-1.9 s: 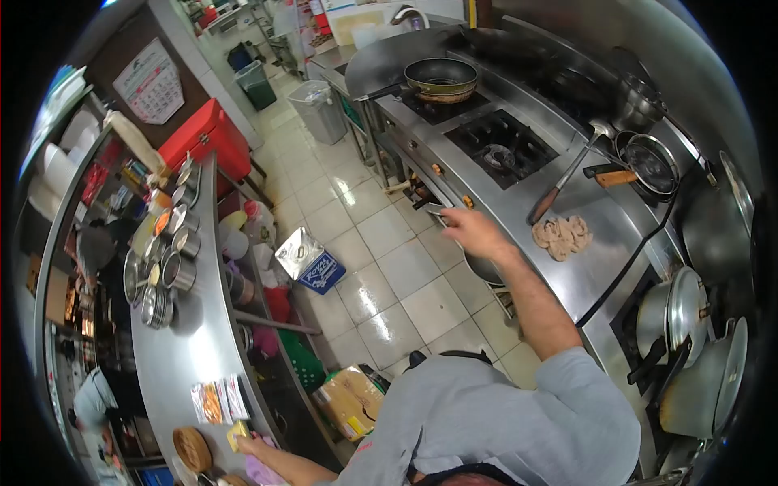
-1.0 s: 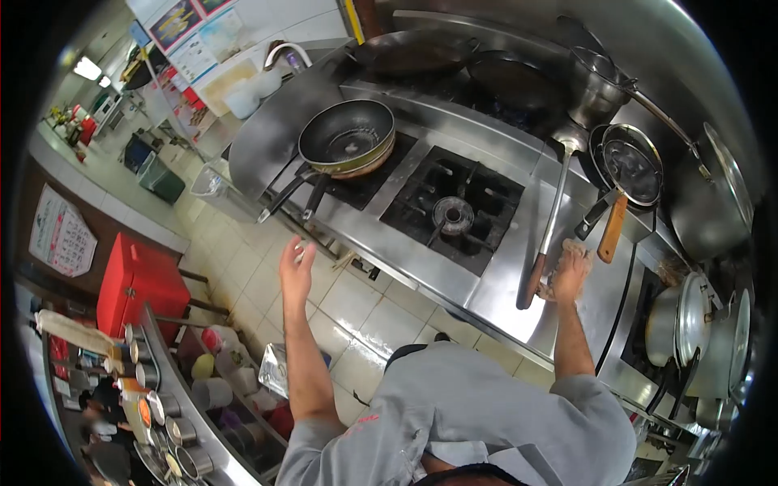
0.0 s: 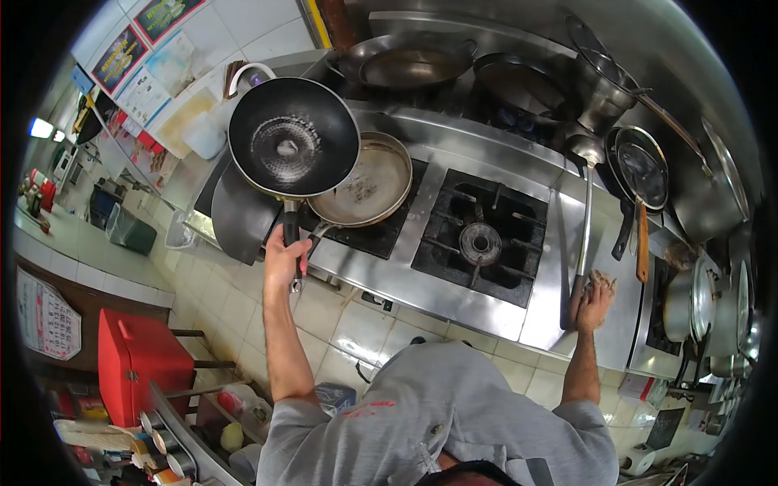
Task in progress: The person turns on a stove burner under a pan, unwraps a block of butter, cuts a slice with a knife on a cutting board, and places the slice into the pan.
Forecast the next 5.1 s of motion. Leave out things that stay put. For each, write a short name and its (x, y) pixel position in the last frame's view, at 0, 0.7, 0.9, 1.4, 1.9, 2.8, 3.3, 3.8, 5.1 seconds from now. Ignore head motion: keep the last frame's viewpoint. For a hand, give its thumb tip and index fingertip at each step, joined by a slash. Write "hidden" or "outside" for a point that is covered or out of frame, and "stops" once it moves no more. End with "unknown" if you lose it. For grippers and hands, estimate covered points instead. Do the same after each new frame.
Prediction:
black nonstick frying pan: (293, 137) (378, 145) (462, 194) (495, 223) stops
left hand: (309, 239)/(300, 231) (397, 279)/(390, 262) (454, 308)/(452, 294) (484, 320)/(479, 310) (536, 417)/(555, 403) outside (473, 466)/(483, 456) (408, 431)/(405, 424) (450, 370)/(447, 353)
right hand: (588, 295)/(596, 283) (587, 296)/(596, 283) (587, 297)/(596, 283) (590, 385)/(601, 382) outside unknown

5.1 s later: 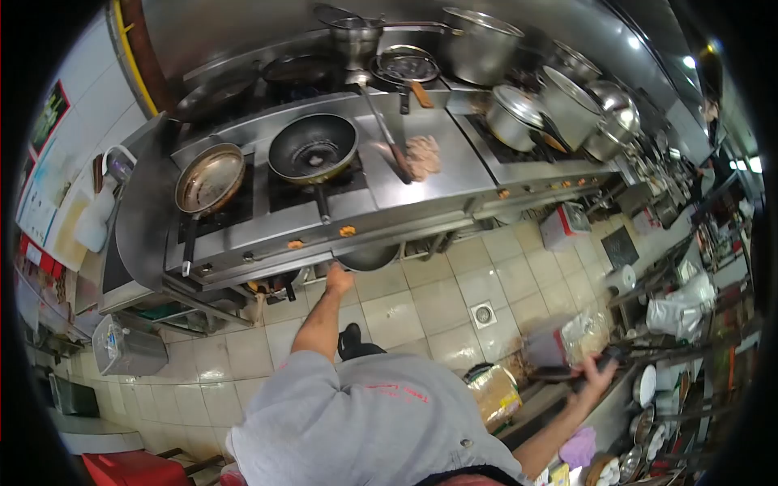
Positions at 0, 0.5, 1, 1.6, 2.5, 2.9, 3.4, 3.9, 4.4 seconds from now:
long black gas lighter: (596, 364) (364, 199) (336, 184) (330, 182) (328, 183) (328, 182) (325, 181) (330, 180) (351, 189)
left hand: (350, 273)/(339, 265) (304, 244)/(299, 246) (297, 243)/(299, 246) (297, 248)/(298, 247) (296, 246)/(300, 246) (294, 247)/(301, 247) (293, 246)/(301, 246) (291, 247)/(303, 247) (303, 226)/(327, 230)
right hand: (588, 355)/(604, 346) (366, 210)/(382, 210) (330, 188)/(344, 182) (326, 187)/(339, 182) (325, 187)/(337, 185) (325, 187)/(338, 185) (320, 186)/(334, 184) (326, 187)/(338, 181) (339, 189)/(354, 194)

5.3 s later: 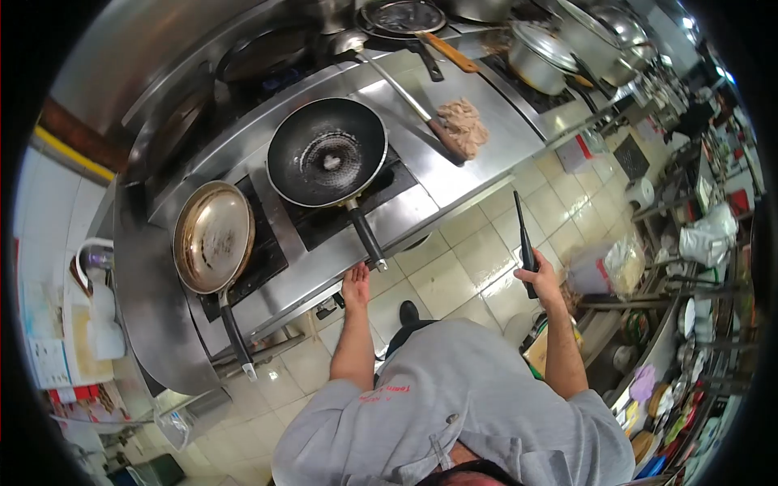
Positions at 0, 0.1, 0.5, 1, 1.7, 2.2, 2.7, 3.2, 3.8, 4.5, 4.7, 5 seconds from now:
long black gas lighter: (526, 248) (531, 256) (549, 286) (575, 290) hidden hidden hidden hidden hidden hidden hidden hidden
left hand: (350, 267)/(352, 265) (352, 267)/(352, 264) (349, 266)/(342, 269) (349, 265)/(342, 268) (501, 295)/(492, 285) (576, 295)/(569, 283) (466, 338)/(459, 337) (459, 356)/(448, 354) (306, 407)/(310, 411) (225, 451)/(229, 448) (212, 455)/(215, 453) (199, 463)/(203, 463)
right hand: (515, 272)/(525, 250) (520, 282)/(530, 258) (537, 309)/(547, 289) (565, 319)/(579, 300) unknown

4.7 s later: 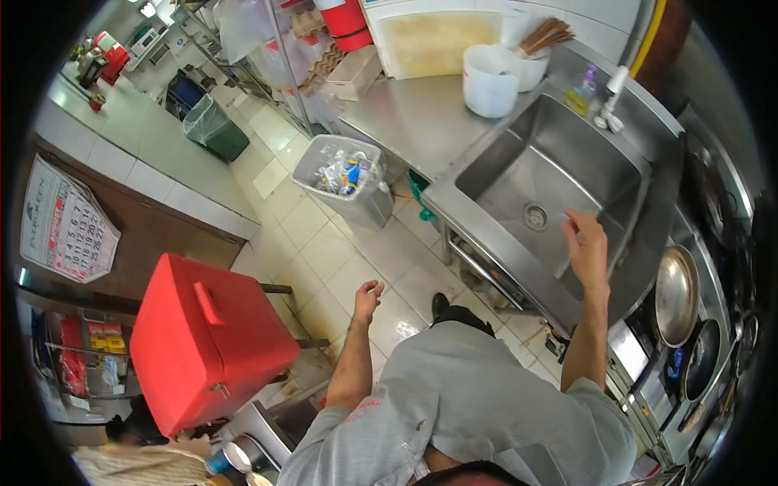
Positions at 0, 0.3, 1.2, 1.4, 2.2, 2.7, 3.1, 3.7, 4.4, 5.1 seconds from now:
left hand: (380, 283)/(376, 281) (333, 248)/(331, 250) (297, 153)/(294, 156) (328, 159)/(330, 159) (475, 313)/(483, 308) (537, 404)/(539, 401) (548, 452)/(549, 448) outside (364, 429)/(364, 429) (195, 314)/(197, 314)
right hand: (565, 228)/(567, 215) (472, 191)/(469, 180) (448, 235)/(466, 223) (430, 256)/(449, 248) (432, 427)/(438, 432) (462, 458)/(460, 462) (473, 478)/(471, 481) (422, 435)/(412, 432) (336, 352)/(336, 350) (104, 209)/(91, 214)

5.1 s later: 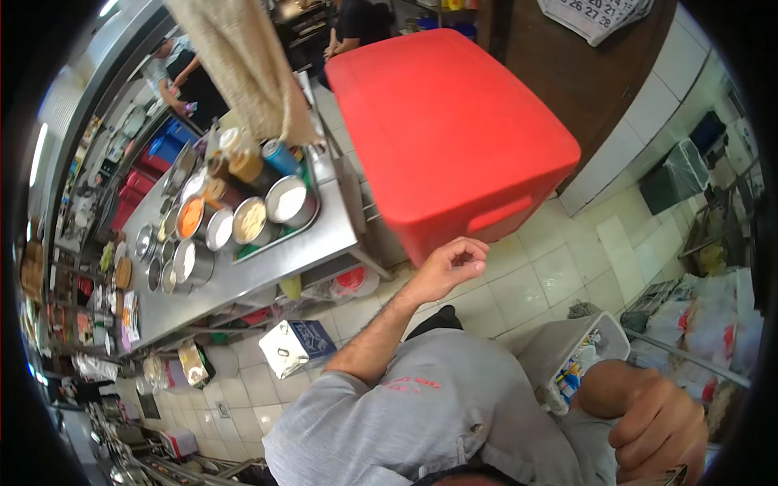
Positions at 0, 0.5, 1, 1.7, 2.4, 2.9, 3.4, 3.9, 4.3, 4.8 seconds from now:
left hand: (483, 268)/(482, 261) (549, 135)/(548, 131) (530, 96)/(520, 95) (514, 68)/(501, 68) (470, 42)/(463, 45) (422, 24)/(415, 27) (380, 12)/(374, 14) (325, 30)/(319, 32) (268, 47)/(262, 49) (232, 67)/(227, 70)

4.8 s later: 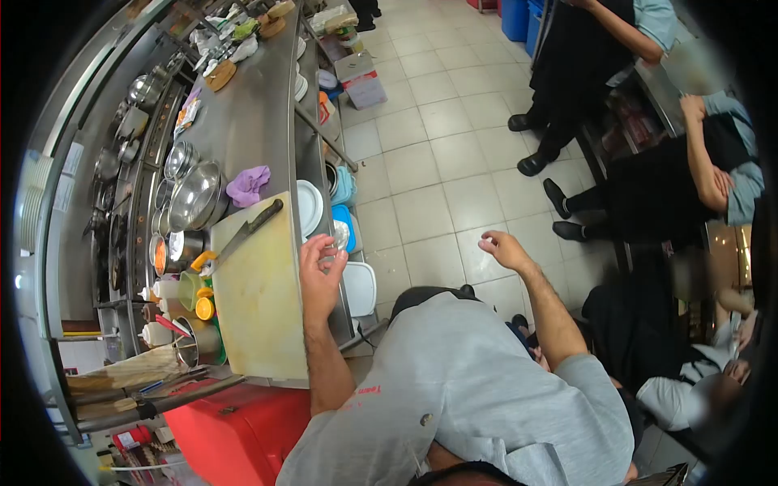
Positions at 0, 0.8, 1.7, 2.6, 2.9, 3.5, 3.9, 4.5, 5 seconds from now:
plastic tub with orange lid: hidden hidden (327, 140) (332, 142) (341, 100) (241, 72) (206, 115) stops
left hand: (341, 255)/(331, 241) (287, 88)/(278, 88) (296, 77)/(281, 71) (295, 80)/(280, 72) (291, 74)/(278, 70) (294, 80)/(286, 81) (319, 186)/(314, 200) (349, 323)/(347, 335) (346, 419)/(345, 425)
right hand: (479, 244)/(483, 239) (413, 121)/(417, 127) (327, 124)/(329, 126) (326, 125)/(328, 125) (343, 84)/(346, 84) (241, 54)/(247, 54) (206, 91)/(211, 92) (171, 252)/(165, 252) (263, 435)/(260, 439)

